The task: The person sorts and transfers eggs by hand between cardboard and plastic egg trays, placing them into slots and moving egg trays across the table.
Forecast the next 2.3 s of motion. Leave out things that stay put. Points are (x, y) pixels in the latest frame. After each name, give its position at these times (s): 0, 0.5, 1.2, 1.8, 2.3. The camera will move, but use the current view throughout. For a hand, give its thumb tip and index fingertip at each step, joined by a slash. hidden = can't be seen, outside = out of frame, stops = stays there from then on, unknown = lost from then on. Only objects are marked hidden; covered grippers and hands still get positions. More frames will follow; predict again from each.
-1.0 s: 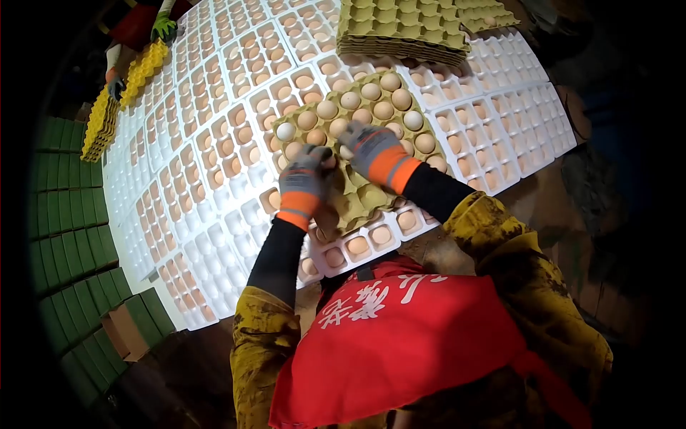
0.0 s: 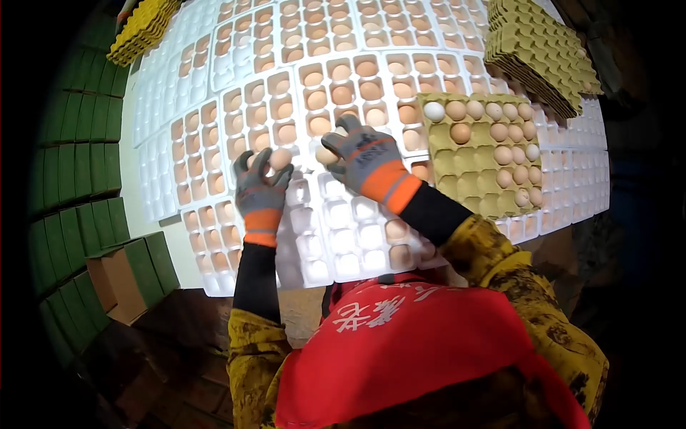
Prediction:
handful of brown eggs: (333, 145) (350, 134) stops
handful of white and brown eggs: (451, 117) (451, 117) (451, 117) (452, 118) (448, 95)
handful of pale brown eggs: (517, 175) (517, 175) (519, 167) (509, 153) (498, 124)
left hand: (286, 171)/(269, 152) (242, 169)/(241, 152) (509, 199)/(514, 178) (473, 147)/(472, 124) (466, 105)/(470, 88)
right hand: (338, 167)/(337, 146) (369, 132)/(363, 111) (515, 176)/(527, 164) (517, 165)/(516, 141) (508, 137)/(503, 123)

